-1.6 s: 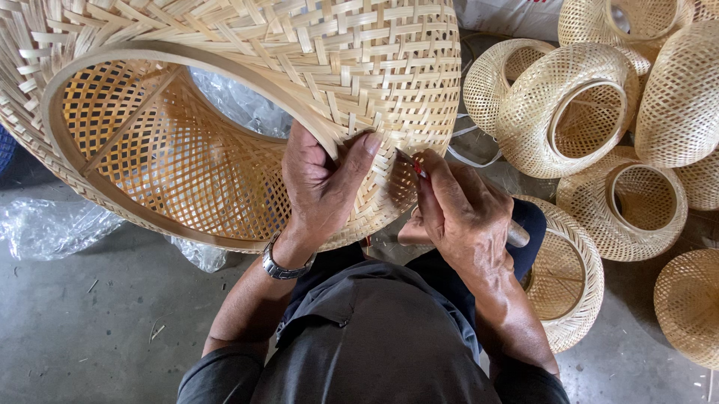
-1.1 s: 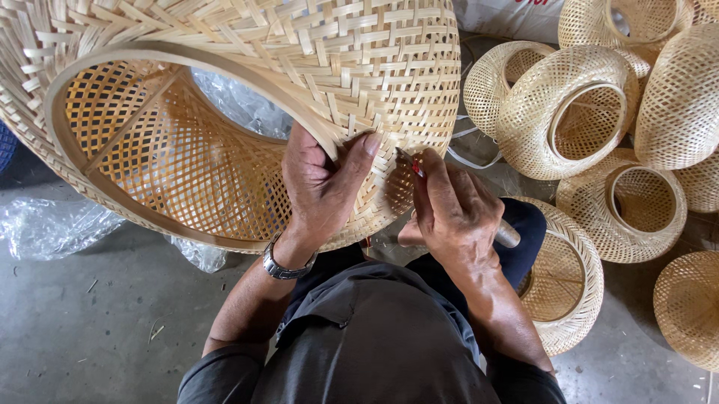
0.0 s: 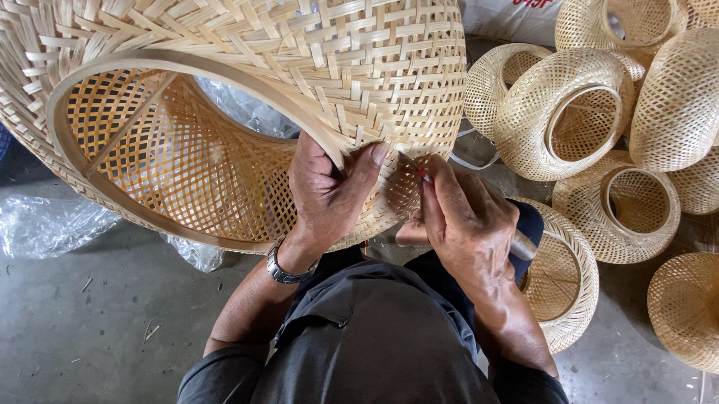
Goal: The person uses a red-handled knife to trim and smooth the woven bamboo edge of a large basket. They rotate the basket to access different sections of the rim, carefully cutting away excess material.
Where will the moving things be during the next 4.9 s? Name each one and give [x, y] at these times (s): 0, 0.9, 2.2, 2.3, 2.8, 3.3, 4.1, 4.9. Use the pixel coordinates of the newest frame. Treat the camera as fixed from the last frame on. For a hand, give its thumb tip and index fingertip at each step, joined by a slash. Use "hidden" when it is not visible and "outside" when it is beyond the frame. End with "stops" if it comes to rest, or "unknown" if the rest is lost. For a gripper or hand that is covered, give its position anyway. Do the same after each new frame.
large woven bamboo basket: [233, 105] [231, 102] [232, 110] [232, 107] [230, 109] [232, 110] [236, 110] [238, 88]
red-handled knife: [426, 175] [435, 169] [421, 172] [419, 172] [412, 168] [448, 190] [438, 187] [440, 173]
left hand: [380, 151]/[357, 122] [368, 142]/[348, 118] [374, 149]/[353, 127] [374, 149]/[354, 125] [376, 144]/[352, 121] [378, 152]/[354, 129] [374, 167]/[367, 150] [371, 120]/[356, 93]
right hand: [425, 176]/[436, 157] [438, 171]/[440, 158] [424, 173]/[434, 157] [419, 170]/[433, 154] [412, 172]/[425, 149] [413, 184]/[434, 163] [394, 185]/[418, 157] [439, 174]/[436, 163]

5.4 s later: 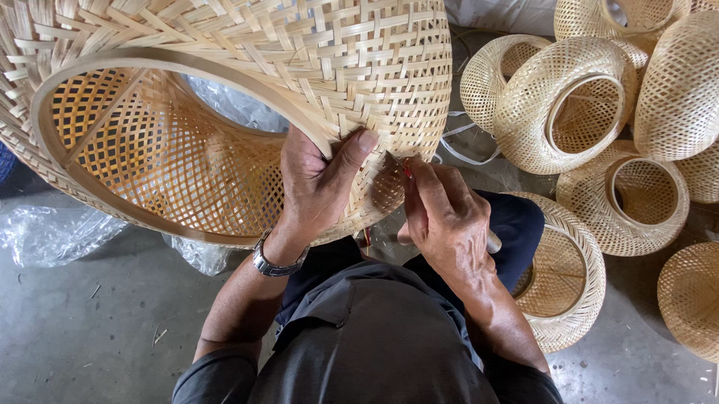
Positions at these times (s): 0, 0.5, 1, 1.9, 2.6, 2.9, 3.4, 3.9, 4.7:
left hand: [370, 136]/[354, 116] [368, 137]/[350, 111] [371, 142]/[354, 120] [370, 147]/[349, 121] [363, 149]/[347, 127] [369, 151]/[352, 130] stops

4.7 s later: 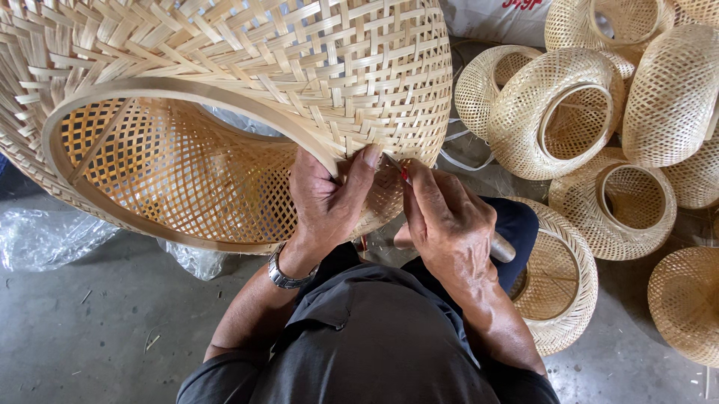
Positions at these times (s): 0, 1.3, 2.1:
right hand: [406, 180]/[415, 162] [410, 176]/[415, 147] [400, 183]/[416, 153]

